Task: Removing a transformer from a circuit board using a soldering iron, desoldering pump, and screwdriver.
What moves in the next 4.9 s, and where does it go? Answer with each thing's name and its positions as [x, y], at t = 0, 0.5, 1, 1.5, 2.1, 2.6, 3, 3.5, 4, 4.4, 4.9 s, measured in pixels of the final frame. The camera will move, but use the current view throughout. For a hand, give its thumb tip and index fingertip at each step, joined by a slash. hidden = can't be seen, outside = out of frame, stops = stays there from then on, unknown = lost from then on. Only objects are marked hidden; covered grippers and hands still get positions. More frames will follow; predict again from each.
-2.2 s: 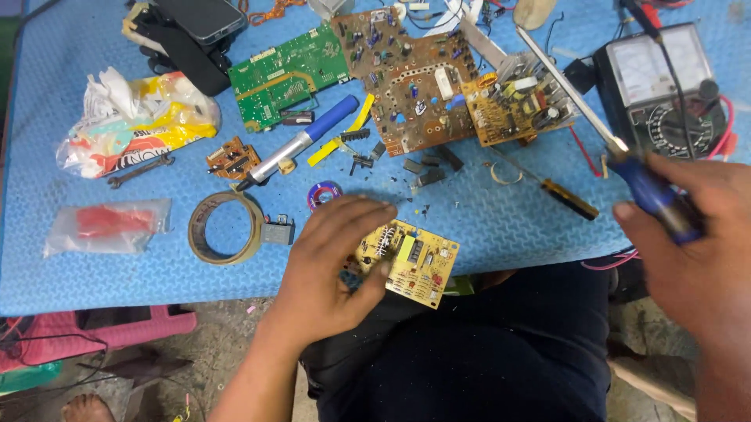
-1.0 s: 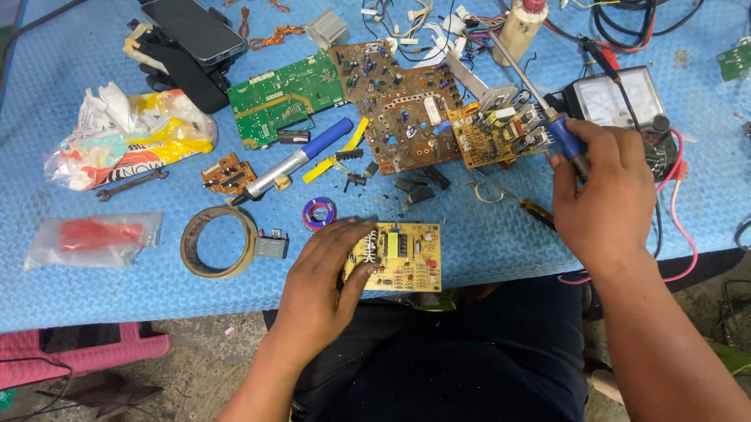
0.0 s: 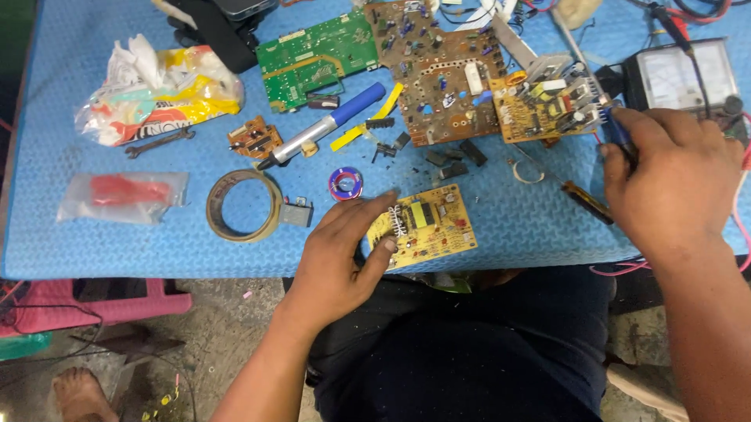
small black and yellow screwdriver: [566, 186] [565, 185] [610, 203] [456, 225] [447, 229] [447, 220] [442, 224] [444, 222] [442, 236] [437, 235] [446, 232]
left hand: [391, 242]/[394, 197] [401, 246]/[400, 197] [393, 242]/[396, 198] [387, 232]/[403, 196] [386, 228]/[405, 199] [411, 232]/[400, 202] [400, 236]/[392, 200] [416, 241]/[403, 199] [397, 243]/[418, 227] [384, 243]/[419, 227] [387, 232]/[412, 212]
right hand: [610, 151]/[620, 110] [574, 213]/[577, 177] [623, 231]/[622, 201] [429, 238]/[421, 194] [424, 236]/[420, 201] [421, 235]/[419, 195] [427, 230]/[417, 196] [430, 229]/[420, 195] [419, 235]/[419, 195] [414, 239]/[417, 197] [431, 236]/[423, 194]

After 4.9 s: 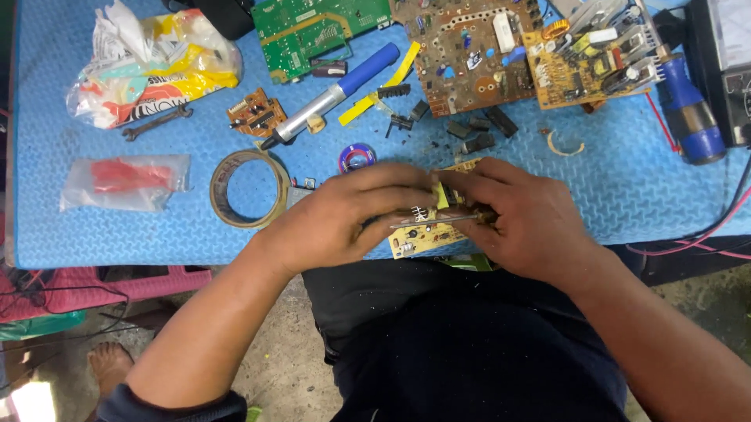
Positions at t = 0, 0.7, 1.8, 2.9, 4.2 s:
small yellow circuit board with transformer: [437, 213] [439, 213] [438, 222] [433, 215] [433, 233]
small black and yellow screwdriver: [469, 217] [463, 214] [533, 260] [446, 199] [492, 238]
left hand: [405, 222]/[432, 198] [405, 201]/[433, 201] [420, 246]/[428, 224] [431, 236]/[424, 221] [413, 242]/[417, 220]
right hand: [453, 221]/[443, 175] [445, 218]/[438, 178] [534, 279]/[518, 248] [434, 222]/[412, 183] [454, 293]/[478, 211]

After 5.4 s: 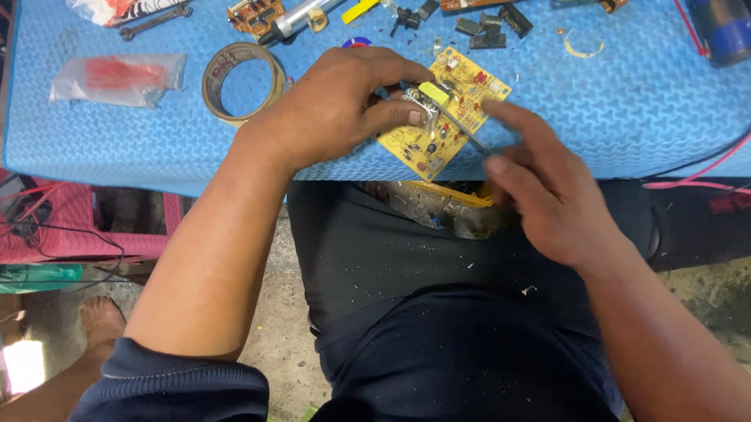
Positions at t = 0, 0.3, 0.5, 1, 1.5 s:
small black and yellow screwdriver: [483, 152] [504, 172] [501, 169] [491, 163] [487, 145]
right hand: [499, 165]/[492, 107] [513, 194]/[492, 150] [505, 188]/[477, 150] [499, 187]/[469, 146] [498, 158]/[472, 140]

